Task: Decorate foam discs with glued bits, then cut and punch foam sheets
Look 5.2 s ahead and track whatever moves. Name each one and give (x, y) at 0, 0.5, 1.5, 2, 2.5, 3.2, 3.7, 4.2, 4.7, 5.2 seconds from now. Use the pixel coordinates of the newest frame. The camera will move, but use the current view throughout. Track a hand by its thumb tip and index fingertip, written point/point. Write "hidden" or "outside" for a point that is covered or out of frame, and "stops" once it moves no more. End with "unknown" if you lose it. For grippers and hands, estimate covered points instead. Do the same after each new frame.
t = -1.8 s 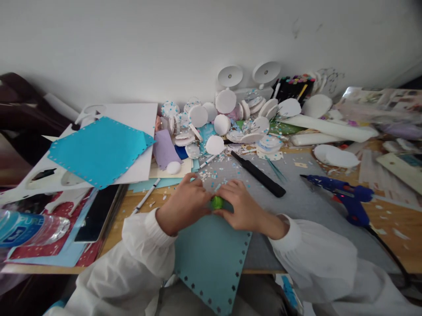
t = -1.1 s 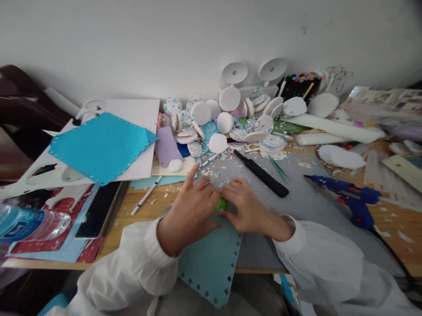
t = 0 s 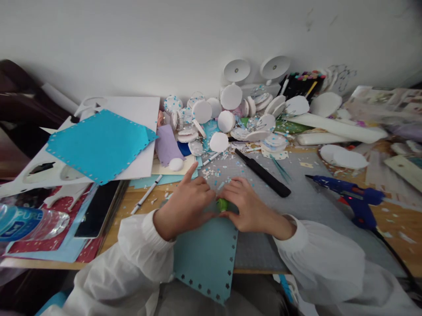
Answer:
green craft punch: (223, 205) (224, 205) (225, 206) (224, 201) (225, 205) (224, 203) (227, 202) (226, 200) (235, 175) (231, 178)
pale blue punched sheet: (206, 245) (207, 245) (201, 243) (196, 238) (194, 240) (190, 236) stops
left hand: (217, 210)/(210, 205) (227, 214)/(216, 203) (227, 217)/(216, 202) (208, 209)/(203, 205) (227, 221)/(217, 200) (213, 211)/(212, 202) (228, 217)/(215, 201) (230, 218)/(216, 197) (221, 206)/(217, 202) (215, 188)/(213, 182)
right hand: (221, 211)/(220, 205) (225, 210)/(222, 206) (227, 209)/(224, 207) (221, 212)/(221, 200) (225, 210)/(223, 205) (223, 214)/(220, 201) (227, 207)/(224, 203) (227, 205)/(225, 201) (238, 167)/(227, 179) (233, 170)/(216, 178)

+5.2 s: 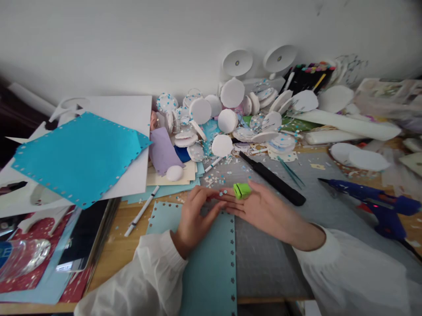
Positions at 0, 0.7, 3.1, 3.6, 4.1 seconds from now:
green craft punch: (242, 190) (242, 186) (284, 187) (283, 187) (280, 185)
pale blue punched sheet: (201, 262) (201, 262) (72, 139) (98, 158) (138, 189)
bright turquoise punched sheet: (82, 156) (82, 156) (82, 156) (115, 183) (180, 237)
left hand: (223, 202)/(220, 195) (215, 197)/(218, 198) (98, 163)/(80, 151) unknown
right hand: (243, 181)/(225, 191) (239, 186)/(233, 183) (282, 167)/(289, 205) (281, 168)/(286, 204) (282, 169)/(276, 196)

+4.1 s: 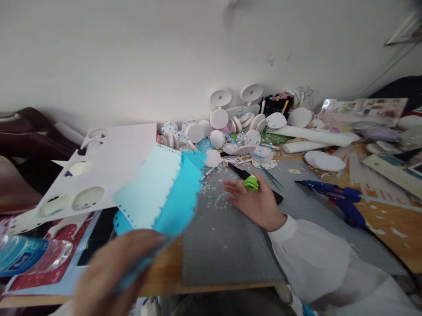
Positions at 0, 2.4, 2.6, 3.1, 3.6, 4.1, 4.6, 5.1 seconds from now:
green craft punch: (251, 183) (254, 186) (268, 181) (293, 180) (262, 176) stops
pale blue punched sheet: (149, 187) (102, 165) stops
bright turquoise punched sheet: (173, 204) (203, 252) (199, 255) (182, 258) (166, 253) (219, 272) (226, 285) (223, 260)
left hand: (167, 264)/(182, 249) (171, 240)/(168, 210) (197, 281)/(212, 261) (169, 291)/(176, 261) (136, 247)/(142, 233) (195, 253)/(199, 245) (204, 234)/(207, 225) (203, 218)/(208, 219)
right hand: (252, 172)/(248, 192) (250, 173)/(255, 198) (268, 166)/(264, 192) (279, 187)/(287, 177) (262, 178)/(260, 168) (239, 203)/(238, 203) (246, 229)/(237, 231) (227, 215)/(226, 211)

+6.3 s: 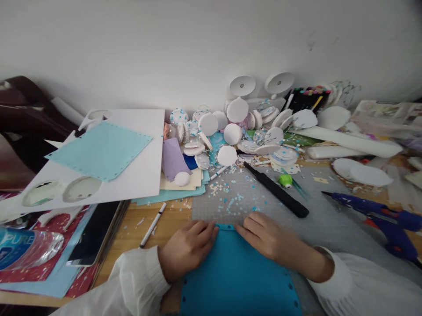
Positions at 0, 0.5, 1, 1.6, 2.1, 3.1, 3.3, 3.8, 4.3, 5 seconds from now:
bright turquoise punched sheet: (237, 279) (235, 275) (235, 274) (234, 275) (235, 270) (240, 292) (243, 293) (238, 288) (241, 289) (210, 275)
left hand: (215, 243)/(223, 231) (216, 241)/(226, 226) (210, 245)/(223, 227) (197, 257)/(205, 230) (217, 254)/(211, 227) (228, 257)/(225, 226) (232, 265)/(246, 236) (208, 261)/(207, 228) (254, 283)/(243, 235) (267, 289)/(255, 239)
right hand: (245, 234)/(238, 232) (246, 238)/(235, 231) (254, 245)/(238, 231) (263, 248)/(245, 232) (264, 244)/(249, 230) (261, 256)/(243, 236) (262, 255)/(243, 234) (265, 248)/(244, 231) (266, 249)/(247, 232) (279, 196)/(283, 187)

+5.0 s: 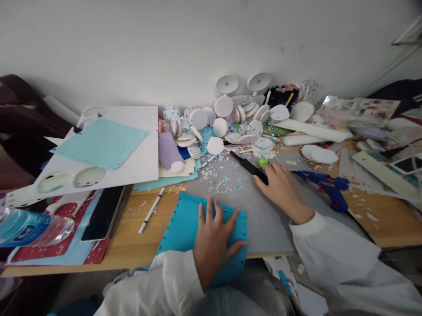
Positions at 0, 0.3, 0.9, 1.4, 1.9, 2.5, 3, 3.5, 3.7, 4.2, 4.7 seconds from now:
black utility knife: (254, 170) (255, 170) (269, 223) (264, 212) (265, 211) (262, 211) (258, 208) (258, 207) (264, 219) (258, 218) (255, 217)
left hand: (245, 241)/(237, 209) (254, 241)/(242, 207) (228, 241)/(227, 209) unknown
right hand: (257, 176)/(260, 169) (258, 175)/(258, 169) (290, 233)/(269, 218) (283, 216)/(261, 207) (286, 216)/(265, 207) (280, 214)/(259, 206) (279, 212)/(257, 204) (276, 209)/(255, 202) (284, 223)/(262, 213) (279, 222)/(256, 215) (276, 220)/(253, 213)

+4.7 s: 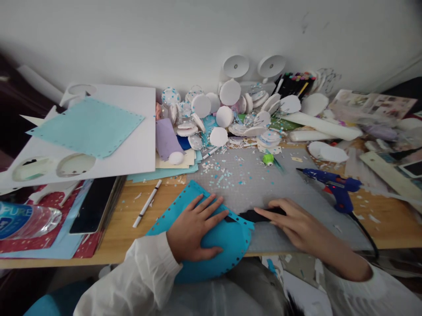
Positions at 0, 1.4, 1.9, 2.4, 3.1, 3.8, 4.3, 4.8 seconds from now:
black utility knife: (258, 215) (249, 209) (249, 210) (245, 214) (248, 213) (249, 215) (244, 210) (247, 215)
left hand: (219, 253)/(229, 213) (223, 242)/(217, 197) (223, 243)/(217, 197) unknown
right hand: (279, 219)/(255, 211) (272, 213)/(247, 204) (266, 215)/(247, 205) (259, 224)/(245, 207) (262, 221)/(250, 213) (263, 223)/(250, 209) (262, 216)/(247, 205) (263, 225)/(249, 209)

